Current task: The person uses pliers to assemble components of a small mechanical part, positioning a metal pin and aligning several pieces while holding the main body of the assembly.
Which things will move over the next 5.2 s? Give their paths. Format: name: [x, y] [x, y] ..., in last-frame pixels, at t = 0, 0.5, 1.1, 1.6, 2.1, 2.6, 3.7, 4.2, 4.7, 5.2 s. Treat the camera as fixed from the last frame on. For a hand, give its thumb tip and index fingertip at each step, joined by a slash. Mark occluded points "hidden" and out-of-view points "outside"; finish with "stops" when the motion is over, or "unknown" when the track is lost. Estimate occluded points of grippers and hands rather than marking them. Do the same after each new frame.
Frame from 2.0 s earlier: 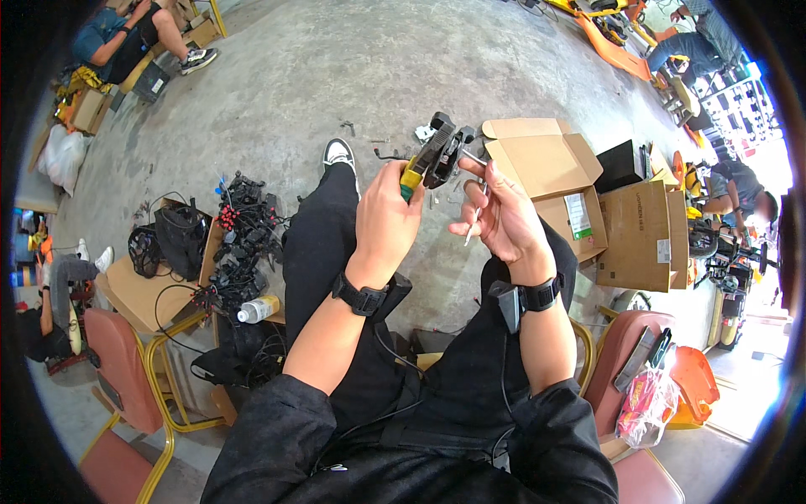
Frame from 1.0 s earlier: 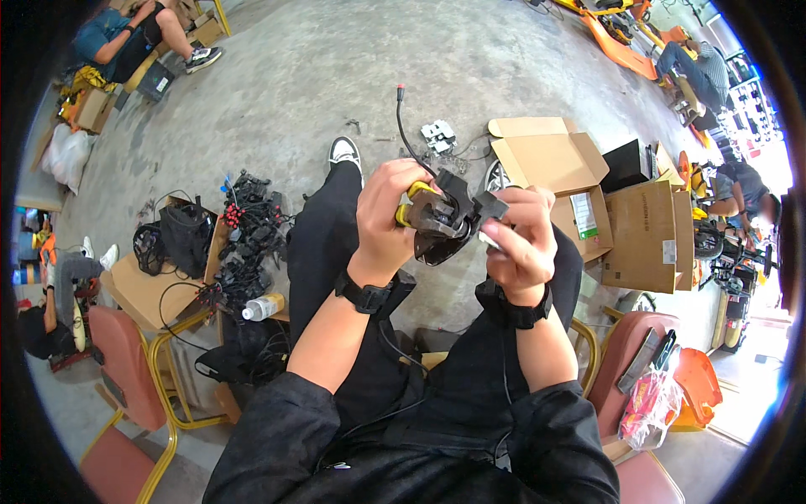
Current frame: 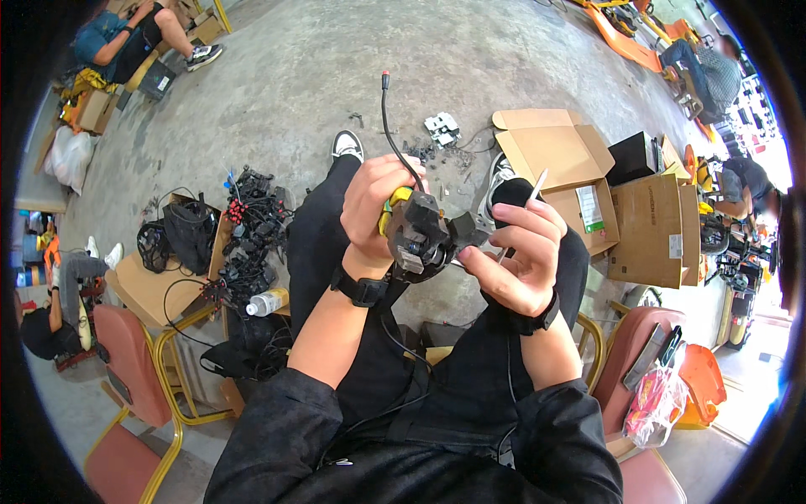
black and yellow mechanical assembly with cable: [423, 234] [427, 218] [416, 197] [427, 226] [422, 220] [427, 196] [440, 152] stops
silver L-shaped hex key: [518, 222] [486, 232] [491, 206] [511, 211] [518, 203] [517, 199] [486, 202] stops
left hand: [423, 183]/[410, 173] [418, 182]/[402, 162] [405, 167]/[395, 162] [417, 177]/[409, 167] [419, 181]/[408, 165] [423, 175]/[411, 161] [427, 179]/[416, 160] [427, 180]/[421, 154] [433, 177]/[424, 162] [435, 174]/[430, 158]
right hand: [463, 250]/[453, 254] [473, 241]/[461, 221] [472, 217]/[476, 196] [458, 250]/[457, 244] [468, 242]/[458, 238] [478, 222]/[465, 208] [502, 167]/[468, 167] [489, 168]/[462, 167] stops

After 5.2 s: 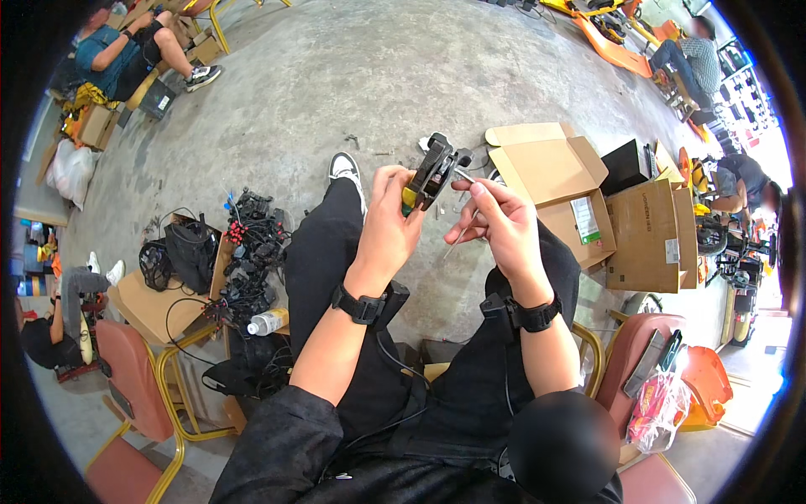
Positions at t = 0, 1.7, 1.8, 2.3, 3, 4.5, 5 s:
silver L-shaped hex key: [471, 219] [480, 183] [479, 183] [467, 183] [480, 219] [465, 184] [469, 220]
right hand: [478, 184]/[453, 187] [490, 203]/[466, 173] [493, 203]/[467, 174] [469, 195]/[464, 173] [487, 181]/[458, 186] [471, 193]/[467, 172] [476, 187]/[453, 188]

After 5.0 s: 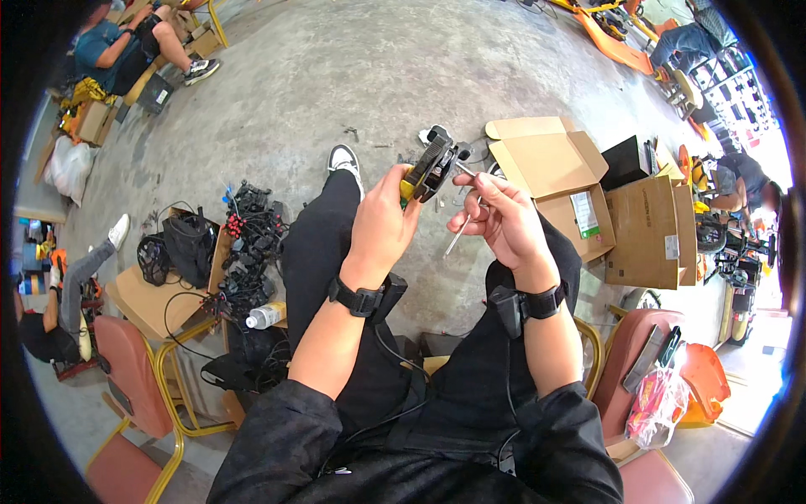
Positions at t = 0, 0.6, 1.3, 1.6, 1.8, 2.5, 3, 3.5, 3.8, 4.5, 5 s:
silver L-shaped hex key: [471, 212] [470, 175] [484, 175] [465, 176] [470, 179] [471, 201] [464, 174] stops
right hand: [478, 179]/[456, 179] [466, 183]/[463, 169] [483, 188]/[465, 165] [468, 188]/[466, 171] [465, 188]/[460, 174] [476, 177]/[455, 180] [465, 189]/[464, 169] [476, 189]/[465, 166] [468, 187]/[465, 169] [462, 181]/[459, 171] [462, 183]/[463, 169]

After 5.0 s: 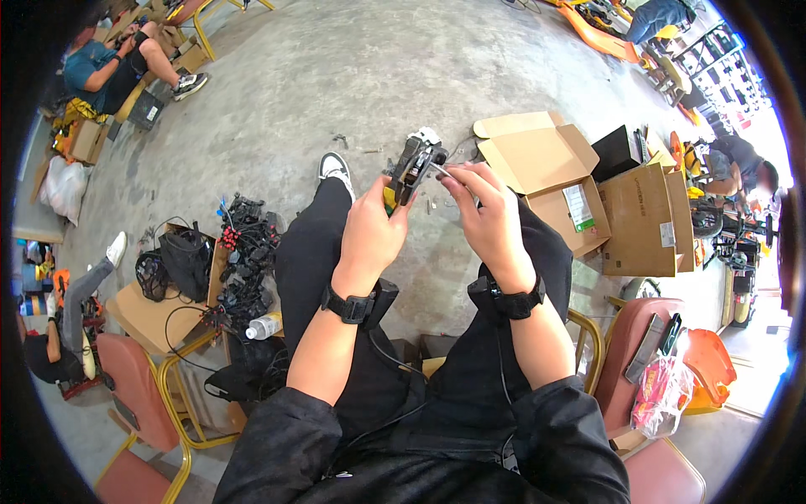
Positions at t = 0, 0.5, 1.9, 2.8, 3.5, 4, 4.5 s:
black and yellow mechanical assembly with cable: [412, 169] [418, 172] [418, 173] [398, 244] [408, 211] [416, 172] [414, 173]
silver L-shaped hex key: [450, 175] [457, 215] [462, 218] [443, 265] [498, 206] [482, 185] [448, 217]
left hand: [414, 193]/[398, 190] [405, 203]/[396, 186] [403, 205]/[396, 183] [404, 205]/[380, 195] [406, 208]/[393, 188] [413, 198]/[397, 188] [403, 203]/[394, 182]
right hand: [448, 184]/[449, 170] [466, 175]/[447, 187] [468, 178]/[445, 189] [436, 268]/[427, 250] [466, 227]/[445, 218] [476, 203]/[455, 178] [460, 184]/[438, 186]

